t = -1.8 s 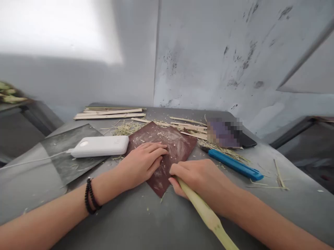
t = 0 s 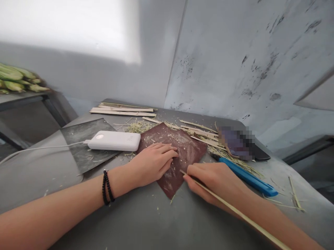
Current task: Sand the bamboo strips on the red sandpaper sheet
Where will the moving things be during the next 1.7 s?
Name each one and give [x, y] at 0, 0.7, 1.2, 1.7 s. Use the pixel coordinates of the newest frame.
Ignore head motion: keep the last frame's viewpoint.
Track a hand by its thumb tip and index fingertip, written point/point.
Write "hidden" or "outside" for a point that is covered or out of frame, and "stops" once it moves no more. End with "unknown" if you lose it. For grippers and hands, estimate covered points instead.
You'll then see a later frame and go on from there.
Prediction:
long green-backed bamboo strip: [233, 209] [236, 208] [247, 202] [244, 200]
left hand: [172, 161]/[178, 159] [172, 161]/[179, 159] [171, 160]/[178, 159] [177, 174]/[180, 162]
right hand: [188, 176]/[197, 185] [187, 175]/[196, 184] [191, 164]/[194, 170] [195, 156]/[198, 159]

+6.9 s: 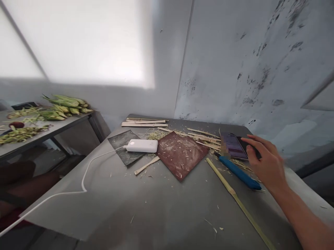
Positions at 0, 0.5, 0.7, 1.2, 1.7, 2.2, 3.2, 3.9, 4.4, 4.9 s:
long green-backed bamboo strip: [232, 193] [232, 193] [232, 193] [232, 193] [232, 193] [232, 193] [232, 193] [232, 193] [237, 209] [221, 170]
red sandpaper sheet: [182, 153] [182, 153] [182, 153] [182, 153] [180, 150] [176, 144] [200, 147] [192, 173] [185, 178] [187, 180]
white power bank: [142, 145] [142, 145] [142, 145] [142, 145] [142, 145] [142, 145] [142, 145] [145, 144] [125, 145] [122, 148]
right hand: [246, 147]/[239, 141] [268, 147]/[262, 139] [268, 147]/[261, 140] [258, 149]/[250, 144] [241, 151]/[234, 148] [215, 179]/[209, 166] [233, 159]/[220, 158] [217, 169]/[211, 166] [225, 184]/[215, 170] [232, 166]/[221, 164]

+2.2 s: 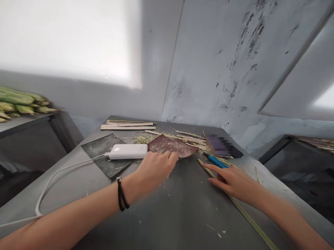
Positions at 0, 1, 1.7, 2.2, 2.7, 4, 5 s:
long green-backed bamboo strip: [231, 198] [231, 198] [231, 198] [231, 202] [218, 168] [209, 144] [211, 146]
red sandpaper sheet: [172, 147] [210, 145] [186, 177] [179, 183] [182, 185] [181, 175] [181, 175]
white power bank: [128, 151] [128, 151] [133, 150] [107, 152] [103, 156] stops
left hand: [170, 164]/[169, 163] [196, 161]/[188, 169] [140, 156]/[142, 146] [117, 152]/[112, 139] [160, 207]/[166, 186] unknown
right hand: [209, 179]/[201, 167] [225, 158]/[211, 157] [211, 169]/[204, 167] [218, 183]/[207, 171] [224, 165]/[213, 164] [188, 151]/[191, 162] [176, 162]/[184, 172]

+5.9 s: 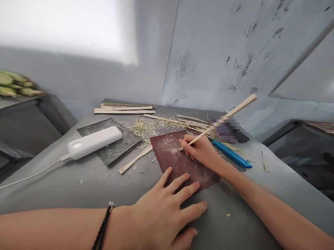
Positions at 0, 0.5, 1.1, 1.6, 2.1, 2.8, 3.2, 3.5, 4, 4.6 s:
long green-backed bamboo strip: [218, 124] [215, 131] [206, 118] [207, 119] [206, 130] [240, 137] [226, 158] [221, 166] [222, 158] [228, 167]
left hand: [198, 237]/[207, 209] [198, 239]/[207, 211] [198, 240]/[206, 212] [195, 238]/[206, 212] [197, 237]/[206, 213] [198, 239]/[205, 211] [193, 223]/[201, 209] [186, 210]/[199, 198] [191, 210]/[197, 197] [192, 217]/[201, 206]
right hand: [176, 148]/[186, 158] [175, 150]/[184, 160] [175, 148]/[180, 161] [176, 147]/[180, 159] [175, 147]/[178, 159] [191, 139]/[185, 146] [192, 155]/[185, 150] [191, 158]/[182, 154] [188, 155]/[183, 163] [190, 155]/[183, 163]

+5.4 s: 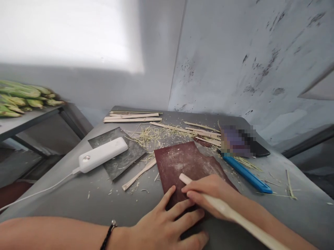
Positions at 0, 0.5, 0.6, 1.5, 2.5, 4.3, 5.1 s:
long green-backed bamboo strip: [230, 212] [235, 212] [237, 199] [236, 192] [231, 207] [231, 196] [234, 200]
left hand: [197, 245]/[206, 235] [196, 248]/[205, 236] [195, 248]/[205, 237] [197, 246]/[205, 235] [198, 244]/[207, 235] [192, 236]/[201, 218] [197, 235]/[202, 217]
right hand: [191, 187]/[184, 187] [197, 180]/[193, 185] [199, 173]/[198, 180] [198, 173]/[199, 180] [194, 184]/[190, 187] [197, 177]/[197, 183] [194, 180]/[193, 187]

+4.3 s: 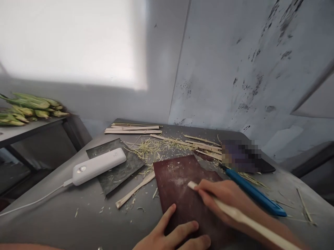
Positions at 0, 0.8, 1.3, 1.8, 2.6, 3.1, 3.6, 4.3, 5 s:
long green-backed bamboo strip: [241, 217] [245, 222] [237, 224] [239, 201] [257, 189] [250, 186] [249, 204] [227, 208] [227, 208]
right hand: [200, 194]/[200, 202] [198, 196]/[196, 205] [201, 196]/[194, 199] [204, 180]/[198, 181] [207, 173]/[200, 176] [203, 173]/[200, 186] [202, 176]/[210, 191] [267, 167]/[268, 151] [260, 165]/[260, 152]

